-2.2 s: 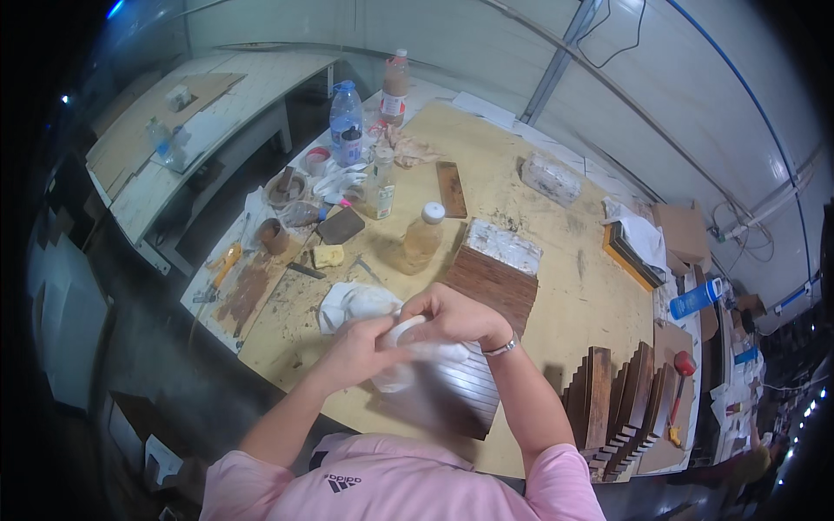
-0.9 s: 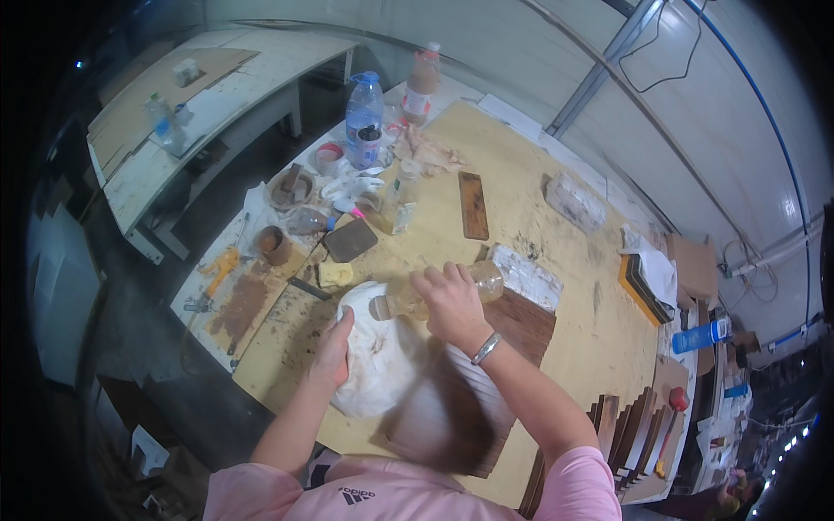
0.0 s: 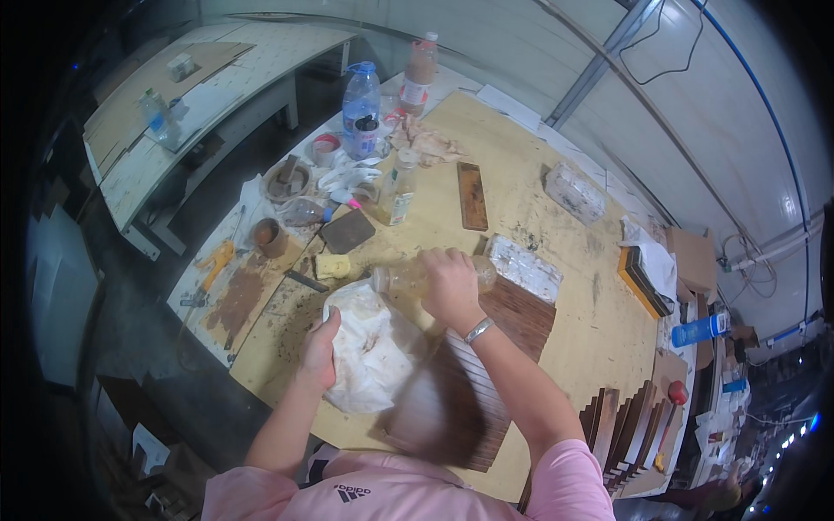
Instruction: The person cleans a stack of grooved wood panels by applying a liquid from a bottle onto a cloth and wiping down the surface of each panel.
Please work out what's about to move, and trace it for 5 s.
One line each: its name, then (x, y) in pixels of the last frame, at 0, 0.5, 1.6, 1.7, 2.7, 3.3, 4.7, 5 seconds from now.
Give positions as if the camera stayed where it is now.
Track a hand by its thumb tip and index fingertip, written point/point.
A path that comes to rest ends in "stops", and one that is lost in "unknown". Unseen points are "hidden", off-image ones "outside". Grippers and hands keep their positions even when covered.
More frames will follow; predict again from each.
stained white cloth: (367, 349) (376, 361) (405, 375) (407, 382) (378, 357) (416, 417) (355, 377) (376, 357)
left hand: (337, 307)/(357, 305) (366, 355)/(381, 348) (445, 429)/(455, 395) (450, 437)/(461, 404) (383, 372)/(387, 373) (449, 479)/(478, 450) (375, 417)/(367, 391) (367, 409)/(364, 382)
right hand: (431, 282)/(423, 263) (449, 319)/(481, 273) (451, 463)/(500, 417) (451, 462)/(500, 416) (454, 464)/(505, 419) (448, 462)/(493, 421) (455, 460)/(505, 419) (453, 460)/(507, 420)

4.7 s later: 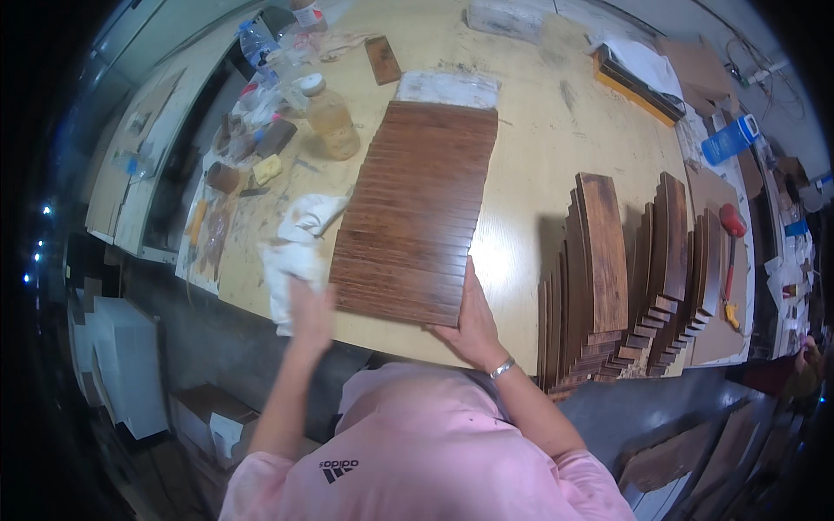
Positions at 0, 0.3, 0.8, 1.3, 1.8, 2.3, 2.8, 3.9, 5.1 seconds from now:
stained white cloth: (297, 250) (312, 225) (337, 242) (330, 226) (352, 219) (315, 221) (342, 198) (385, 169) (331, 181)
left hand: (329, 287)/(319, 264) (318, 280)/(312, 255) (401, 266)/(395, 235) (403, 224)/(396, 201) (435, 245)/(444, 209) (351, 176)/(366, 182) (402, 213)/(410, 175) (476, 177)/(472, 151) (338, 207)/(330, 196)
right hand: (432, 323)/(474, 256) (430, 323)/(476, 255) (431, 324)/(475, 258) (440, 281)/(485, 235) (449, 249)/(483, 214) (462, 204)/(494, 179) (467, 205)/(495, 182) (469, 202)/(492, 179) (471, 199)/(494, 177)

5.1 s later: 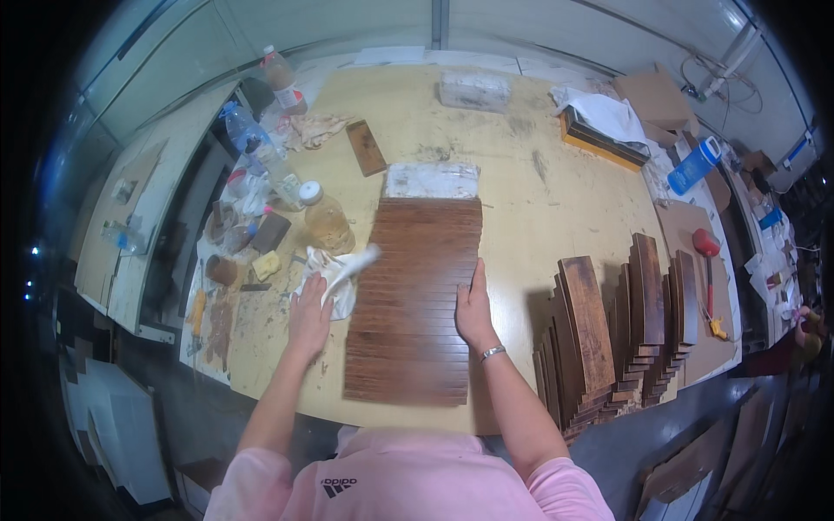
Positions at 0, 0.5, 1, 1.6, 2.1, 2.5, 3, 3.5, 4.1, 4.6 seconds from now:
stained white cloth: (331, 279) (333, 297) (353, 301) (352, 298) (318, 306) (325, 305) (292, 304) (309, 317) (315, 314) (303, 315)
white-capped bottle of amber liquid: (326, 220) (326, 220) (326, 220) (326, 220) (326, 220) (335, 218) (308, 226) (316, 278) (336, 260) (324, 249)
left hand: (341, 304)/(331, 292) (332, 317)/(353, 314) (389, 353)/(393, 331) (398, 348)/(411, 330) (272, 302)/(300, 296) (304, 315)/(308, 303) (267, 298)/(271, 279) (298, 309)/(304, 296) (298, 316)/(302, 291) (279, 320)/(285, 297)
right hand: (463, 285)/(481, 260) (457, 310)/(482, 285) (460, 310)/(484, 283) (458, 308)/(481, 280) (440, 302)/(456, 267) (340, 247)/(355, 206) (331, 254)/(323, 215) (358, 278)/(329, 255) (359, 261)/(334, 246) (351, 253)/(329, 225)

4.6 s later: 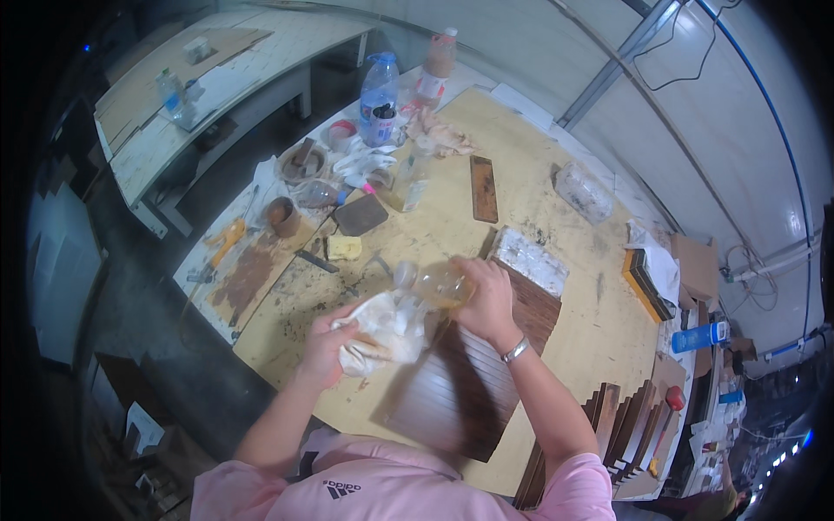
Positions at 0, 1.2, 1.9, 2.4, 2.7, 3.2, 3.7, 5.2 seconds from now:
stained white cloth: (384, 332) (342, 327) (380, 322) (386, 328) (393, 308) (436, 350) (384, 308) (388, 325)
white-capped bottle of amber liquid: (443, 285) (450, 250) stops
left hand: (357, 325)/(368, 302) (388, 348)/(409, 325) (429, 332)/(433, 320) (450, 325)/(458, 315) (446, 320)/(464, 305) (504, 396)/(517, 387) (433, 317)/(443, 305) (395, 372)/(428, 354)
right hand: (458, 299)/(455, 263) (451, 449)/(479, 410) stops

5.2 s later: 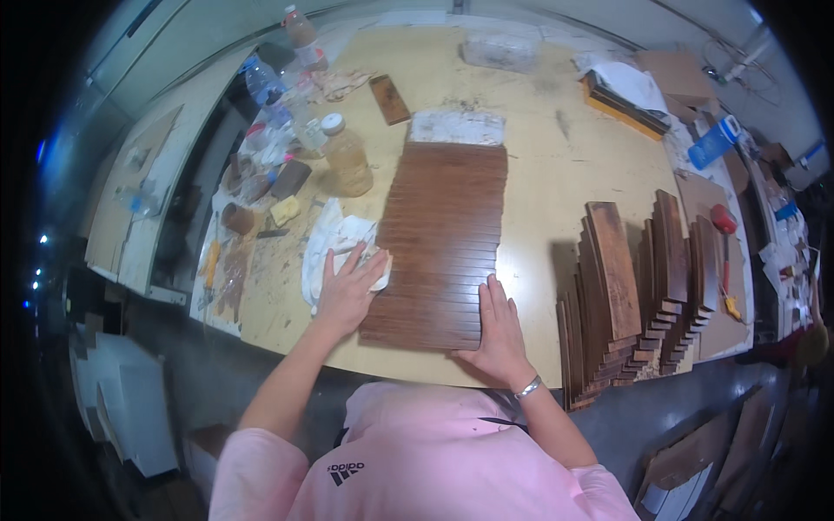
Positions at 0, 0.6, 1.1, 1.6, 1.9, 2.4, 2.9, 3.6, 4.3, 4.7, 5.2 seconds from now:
stained white cloth: (334, 250) (339, 255) (342, 255) (341, 264) (340, 264) (337, 263) (343, 261) (351, 246) (345, 245) (369, 221) (356, 214)
left hand: (366, 291)/(385, 259) (372, 316)/(403, 294) (381, 316)/(419, 307) (362, 354)/(394, 336) (362, 355)/(389, 335) (334, 327)/(348, 303) (392, 312)/(410, 289) (369, 242)/(382, 238) (367, 236)/(377, 242) (466, 188)/(471, 164) (433, 171)/(443, 148)
right hand: (456, 351)/(484, 286) (428, 348)/(450, 282) (430, 346)/(451, 282) (431, 346)/(452, 284) (431, 344)/(451, 282) (428, 346)/(449, 282) (451, 354)/(489, 293) (472, 313)/(518, 266) (470, 259)/(504, 231) (489, 181)/(503, 155) (491, 181)/(501, 157)

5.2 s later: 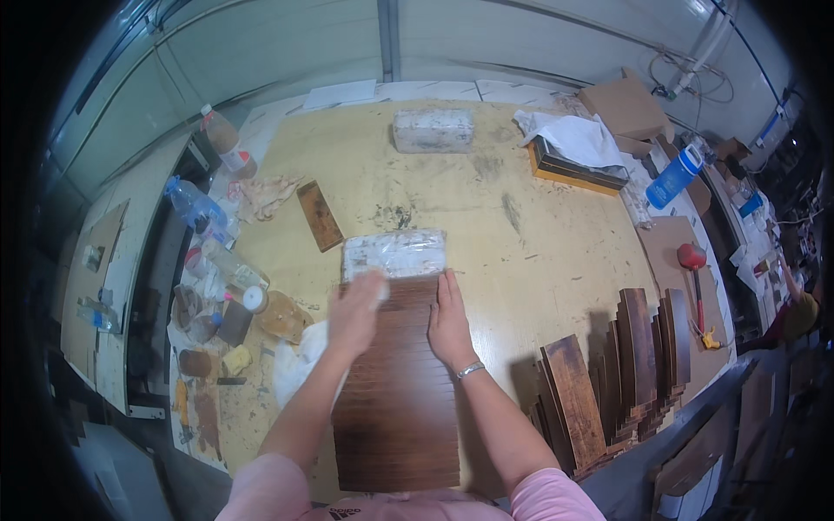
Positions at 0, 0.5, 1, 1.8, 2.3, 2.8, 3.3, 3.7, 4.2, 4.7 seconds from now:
stained white cloth: (302, 365) (281, 391) (315, 408) (314, 410) (296, 427) (280, 436) (290, 427) (305, 441) (278, 440) (285, 418)
white-capped bottle of amber liquid: (279, 315) (279, 315) (279, 315) (279, 315) (279, 315) (279, 315) (279, 315) (279, 315) (277, 315) (281, 374)
left hand: (372, 304)/(378, 276) (334, 362)/(337, 335) (388, 430)/(403, 410) (347, 448)/(357, 425) (274, 427)/(299, 417) (254, 427)/(259, 424) (302, 443)/(305, 431) (269, 439)/(279, 422) (255, 433)/(263, 410) (263, 398)/(269, 381)
right hand: (435, 305)/(442, 275) (435, 322)/(461, 288) (409, 481)/(423, 426) (416, 474)/(429, 424) (329, 448)/(324, 417) (302, 378)/(301, 381) (320, 431)/(316, 428) (335, 413)/(341, 410) (281, 330)/(288, 294) (303, 378)/(283, 350)

